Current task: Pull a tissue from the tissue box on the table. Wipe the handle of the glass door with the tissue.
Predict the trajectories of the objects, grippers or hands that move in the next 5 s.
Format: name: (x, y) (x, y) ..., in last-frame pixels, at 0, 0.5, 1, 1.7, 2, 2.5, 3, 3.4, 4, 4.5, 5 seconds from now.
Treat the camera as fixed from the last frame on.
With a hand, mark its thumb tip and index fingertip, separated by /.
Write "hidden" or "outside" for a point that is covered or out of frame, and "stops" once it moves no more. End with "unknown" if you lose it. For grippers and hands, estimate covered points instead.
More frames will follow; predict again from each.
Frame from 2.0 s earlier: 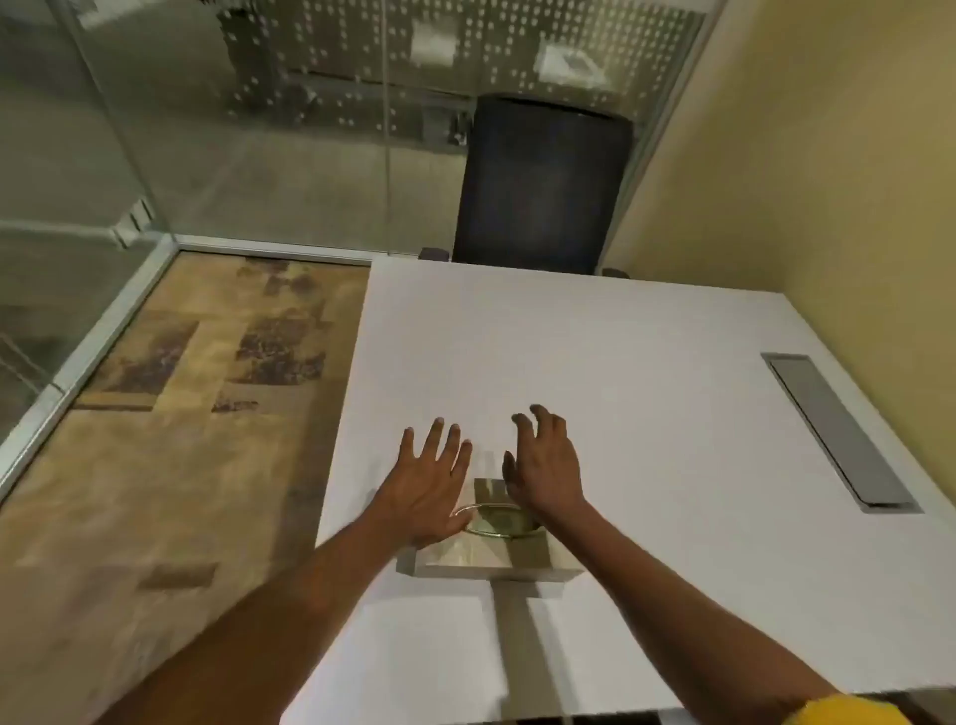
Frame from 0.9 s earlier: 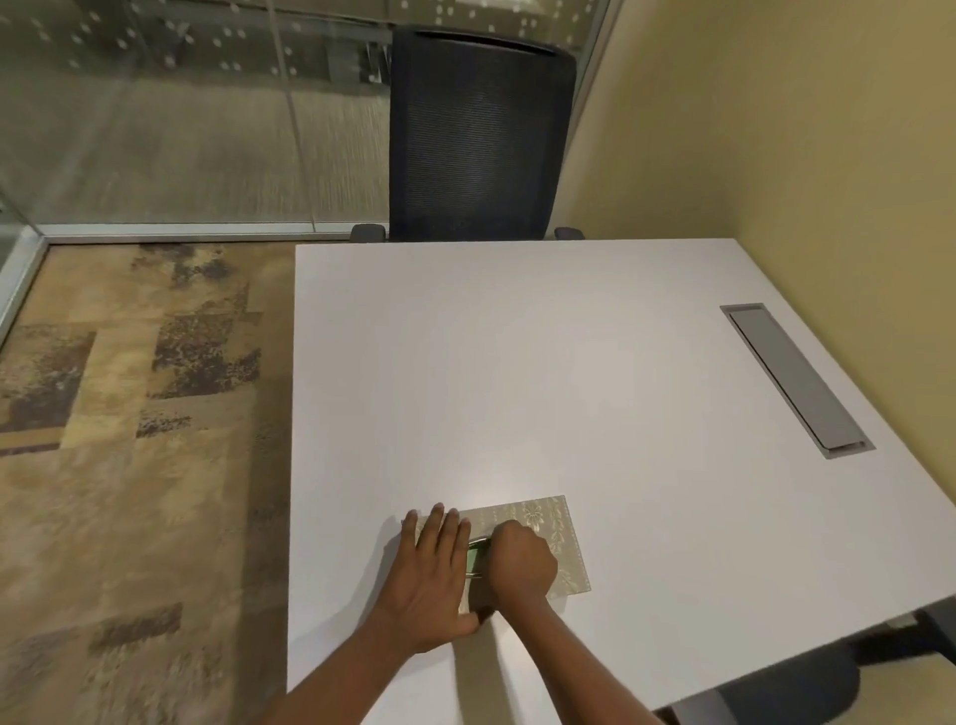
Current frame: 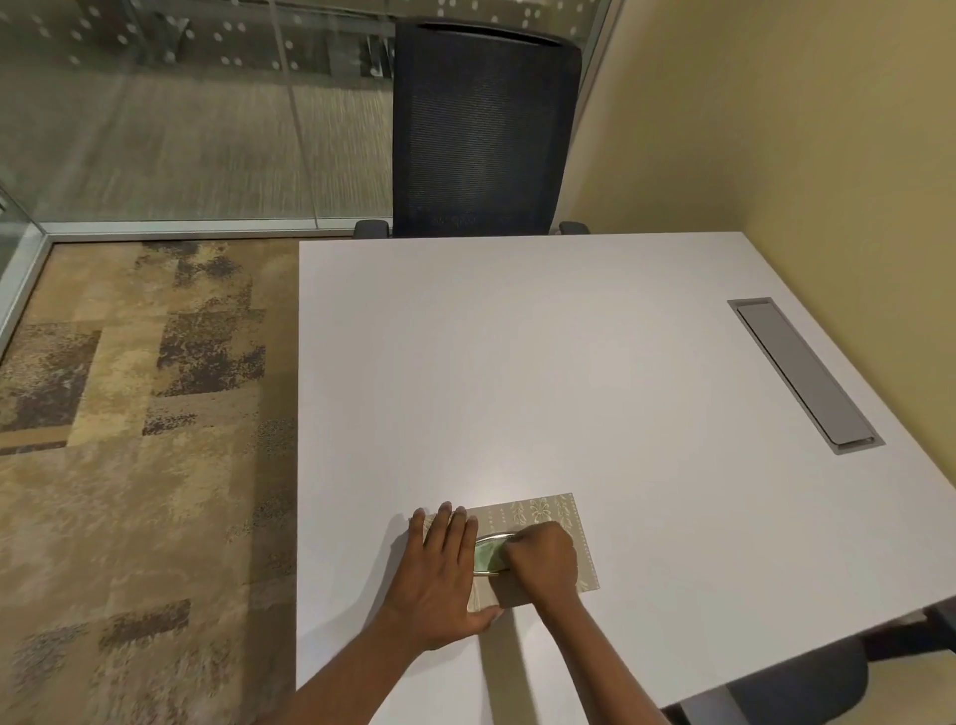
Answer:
white tissue: hidden (519, 545) (522, 523) (379, 533) (55, 657) hidden hidden hidden hidden hidden hidden
left hand: (499, 611)/(460, 535) (502, 578)/(480, 525) (495, 529)/(492, 531) (314, 519)/(312, 533) outside unknown
right hand: (513, 556)/(521, 567) (534, 542)/(536, 548) (546, 514)/(547, 521) (392, 478)/(375, 493) (72, 661)/(75, 631) unknown

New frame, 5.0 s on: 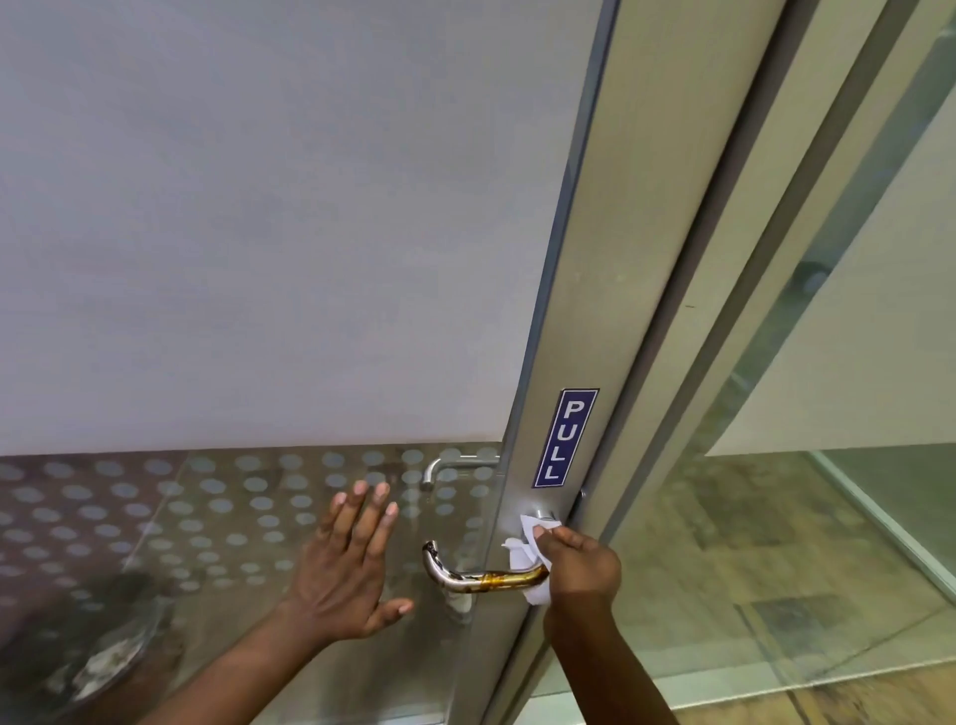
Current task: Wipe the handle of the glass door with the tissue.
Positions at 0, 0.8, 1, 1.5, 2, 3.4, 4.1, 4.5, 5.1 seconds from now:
white tissue: (529, 558) (527, 595) (551, 569) (524, 562) (511, 584) (417, 546) (428, 550) (455, 644) (471, 611)
left hand: (418, 581)/(393, 487) (424, 574)/(394, 482) (425, 574)/(394, 484) (421, 572)/(393, 482) (420, 569)/(393, 482) (396, 577)/(389, 484) (347, 572)/(371, 497) (359, 574)/(374, 498) (368, 575)/(379, 501)
right hand: (526, 541)/(538, 535) (515, 595)/(518, 580) (564, 548)/(551, 537) (541, 611)/(527, 562) (506, 597)/(491, 599) (444, 561)/(439, 561) (401, 631)/(417, 630) (449, 646)/(447, 648) (473, 590)/(471, 595)

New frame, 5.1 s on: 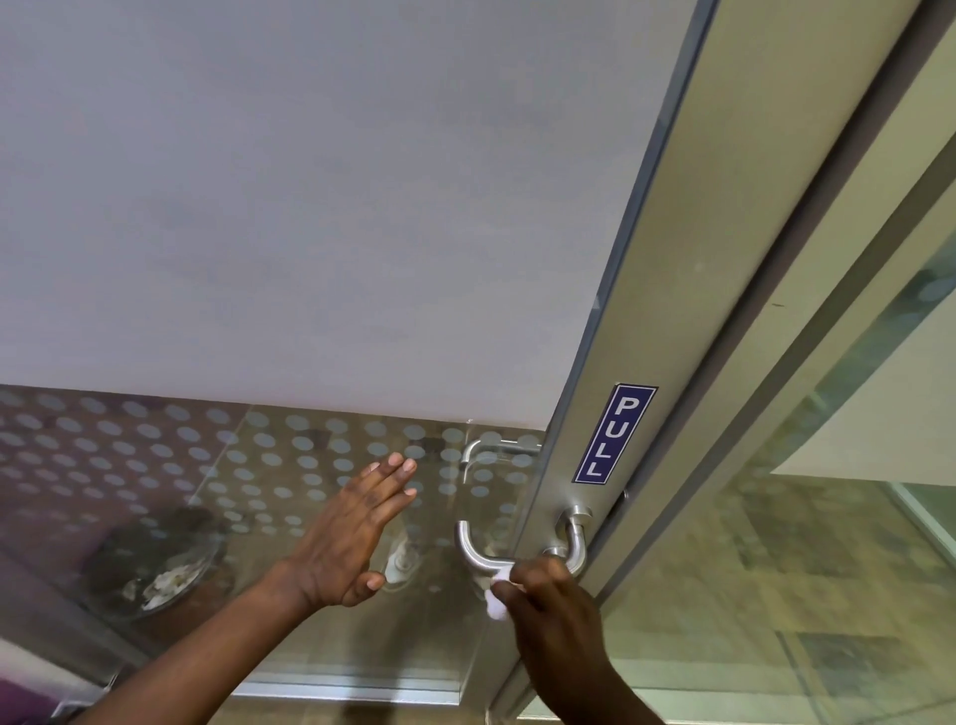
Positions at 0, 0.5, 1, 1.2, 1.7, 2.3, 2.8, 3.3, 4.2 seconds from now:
white tissue: (497, 596) (605, 547) (580, 574) (552, 591) (473, 559) (488, 571) (611, 582) (562, 581) (443, 543)
right hand: (501, 576)/(499, 580) (598, 542)/(600, 530) (551, 588)/(553, 548) (527, 598)/(536, 564) (450, 562)/(461, 535) (464, 587)/(475, 551) (592, 589)/(600, 567) (562, 566)/(556, 553) (458, 535)/(454, 529)

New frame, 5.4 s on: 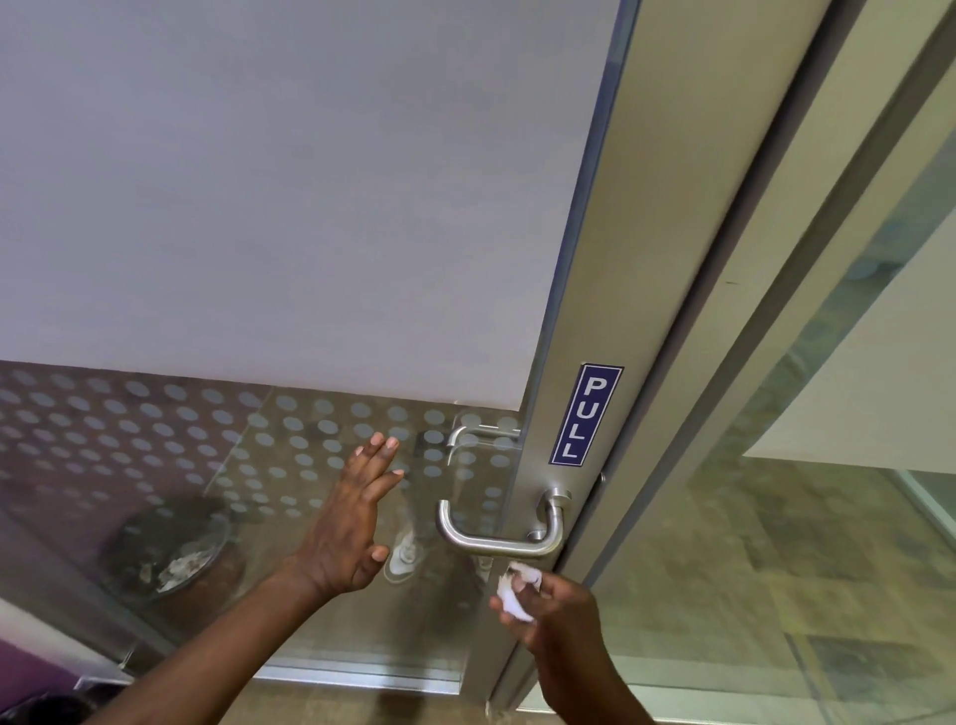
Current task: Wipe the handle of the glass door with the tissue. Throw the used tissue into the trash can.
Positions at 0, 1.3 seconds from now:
white tissue: (517, 590) (296, 557)
left hand: (395, 515)/(404, 457) (266, 568)/(235, 501)
right hand: (510, 581)/(502, 580) (295, 566)/(300, 565)

